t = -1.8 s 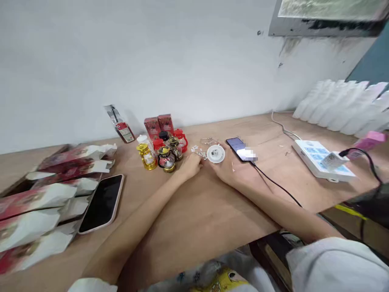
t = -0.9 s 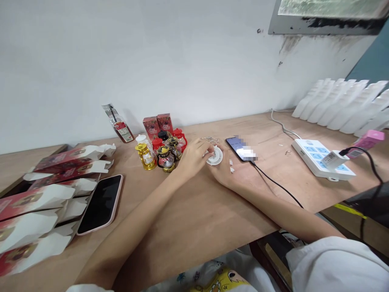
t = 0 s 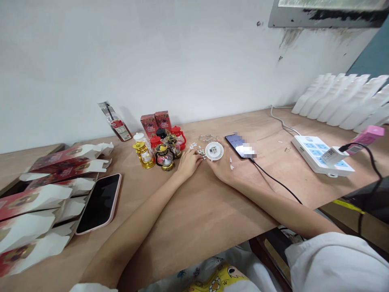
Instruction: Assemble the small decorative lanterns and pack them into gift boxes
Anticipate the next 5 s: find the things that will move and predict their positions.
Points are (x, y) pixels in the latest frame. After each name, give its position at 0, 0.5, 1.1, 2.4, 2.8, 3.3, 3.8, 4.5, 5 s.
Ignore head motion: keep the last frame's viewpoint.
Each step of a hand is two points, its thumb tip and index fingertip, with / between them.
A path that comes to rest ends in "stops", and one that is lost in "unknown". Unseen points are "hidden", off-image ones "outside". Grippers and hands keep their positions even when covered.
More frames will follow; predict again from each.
white decorative lantern: (214, 151) (214, 151) (213, 152) (211, 154) (213, 153) (233, 138) (224, 144) (215, 150) (223, 143)
left hand: (202, 159)/(203, 160) (202, 160)/(201, 162) (204, 159)/(203, 160) (213, 153)/(207, 145) (217, 150)/(211, 145) (224, 173)/(226, 168) (208, 161)/(208, 163) (193, 158)/(189, 164) (191, 158)/(192, 159)
right hand: (207, 157)/(216, 143) (207, 157)/(215, 143) (207, 158)/(214, 143) (206, 156)/(213, 143) (207, 157)/(215, 141) (226, 144)/(236, 133) (218, 150)/(226, 137) (211, 155)/(217, 141) (214, 147)/(218, 142)

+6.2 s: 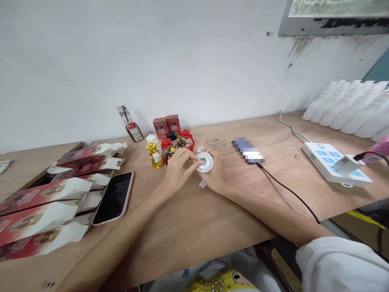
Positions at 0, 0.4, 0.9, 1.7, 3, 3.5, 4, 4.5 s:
white decorative lantern: (205, 162) (206, 162) (206, 161) (204, 161) (204, 161) (206, 165) (213, 155) (182, 170)
left hand: (202, 161)/(197, 163) (204, 166)/(201, 164) (201, 167)/(202, 166) (201, 159)/(198, 153) (201, 171)/(212, 166) (204, 165)/(204, 156) (194, 161)/(196, 162) (192, 178)/(183, 165)
right hand: (198, 166)/(206, 151) (198, 165)/(206, 150) (198, 166)/(206, 150) (198, 166)/(206, 150) (200, 165)/(206, 150) (199, 167)/(207, 151) (204, 157)/(215, 144) (191, 173)/(191, 158)

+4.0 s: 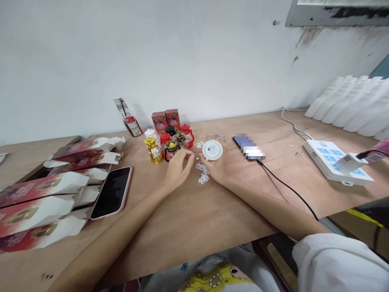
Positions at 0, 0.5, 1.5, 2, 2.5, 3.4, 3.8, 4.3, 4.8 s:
white decorative lantern: (212, 151) (180, 165) (164, 172) (162, 171) (162, 172) (164, 173) (164, 173) (159, 170) (153, 166)
pile of silver button batteries: hidden (206, 151) (206, 151) (202, 153) (202, 156) (201, 159) (195, 162) (183, 169) (179, 178)
left hand: (193, 157)/(195, 158) (191, 174)/(182, 160) (176, 178)/(167, 166) (175, 178)/(166, 165) (175, 179)/(167, 167) (176, 179)/(169, 168) (177, 180)/(170, 169) (173, 176)/(164, 166) (167, 171)/(155, 162)
right hand: (203, 153)/(215, 139) (190, 169)/(190, 154) (209, 159)/(211, 149) (197, 162)/(198, 151) (197, 159)/(195, 155) (196, 164)/(194, 156) (188, 167)/(188, 156) (184, 171)/(176, 166) (166, 186)/(166, 171)

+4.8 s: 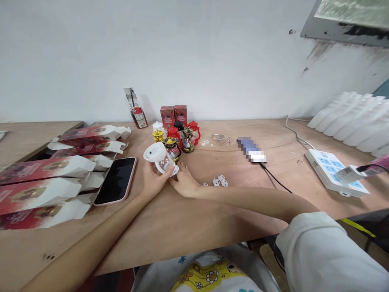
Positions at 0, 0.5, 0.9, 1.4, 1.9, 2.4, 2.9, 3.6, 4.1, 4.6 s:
white decorative lantern: (160, 158) (157, 156) (158, 158) (161, 159) (165, 161) (176, 168) (183, 173) (181, 170) (182, 173) (170, 164)
pile of silver button batteries: (187, 172) (184, 184) stops
bunch of small white tabs: (205, 143) (205, 143) (205, 143) (204, 141) (199, 148) (192, 160) stops
left hand: (174, 165)/(163, 154) (170, 162)/(158, 153) (172, 164)/(160, 154) (174, 165)/(164, 156) (176, 168)/(166, 157) (177, 172)/(176, 161) (174, 175)/(183, 163) (176, 173)/(172, 163) (173, 172)/(177, 159) (173, 171)/(164, 158)
right hand: (170, 180)/(170, 165) (183, 176)/(182, 162) (198, 169)/(197, 158) (200, 142)/(198, 141) (189, 162)/(183, 161) (197, 155)/(194, 154) (189, 182)/(192, 171) (193, 178)/(196, 171) (188, 182)/(191, 174) (199, 147)/(194, 149)

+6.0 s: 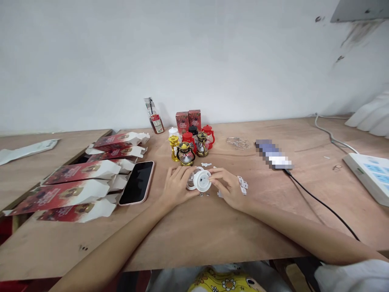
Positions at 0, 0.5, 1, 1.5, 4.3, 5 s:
white decorative lantern: (199, 180) (200, 182) (192, 174) (188, 171) (182, 168) (184, 166)
thin metal wire handle: hidden hidden hidden hidden (215, 171) (204, 224)
left hand: (201, 186)/(198, 170) (201, 188)/(198, 171) (194, 179)/(189, 162) (191, 178)/(186, 164) (174, 164)/(177, 163) (180, 166)/(176, 162)
right hand: (213, 180)/(208, 181) (211, 181)/(209, 182) (232, 153)/(231, 153) (237, 155)/(235, 157) (222, 164)/(219, 176) (207, 238)/(199, 209)

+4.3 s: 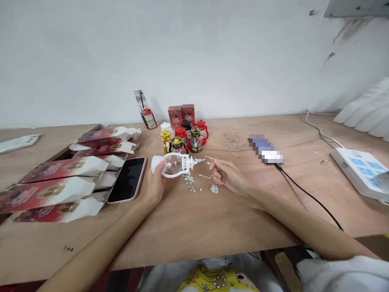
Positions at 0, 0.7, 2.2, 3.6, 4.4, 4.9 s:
white decorative lantern: (174, 165) (176, 163) (185, 174) (194, 170) (197, 172) (222, 154)
thin metal wire handle: (208, 167) (196, 220) hidden (216, 158) hidden hidden
left hand: (165, 160)/(169, 160) (171, 163)/(168, 158) (179, 168)/(182, 166) (194, 182)/(185, 170) (199, 187)/(187, 179) (186, 176)/(186, 161)
right hand: (215, 160)/(212, 171) (198, 234)/(191, 205) (202, 188)/(205, 169) (217, 165)/(222, 156) (210, 192)/(225, 169) (220, 160)/(226, 148)

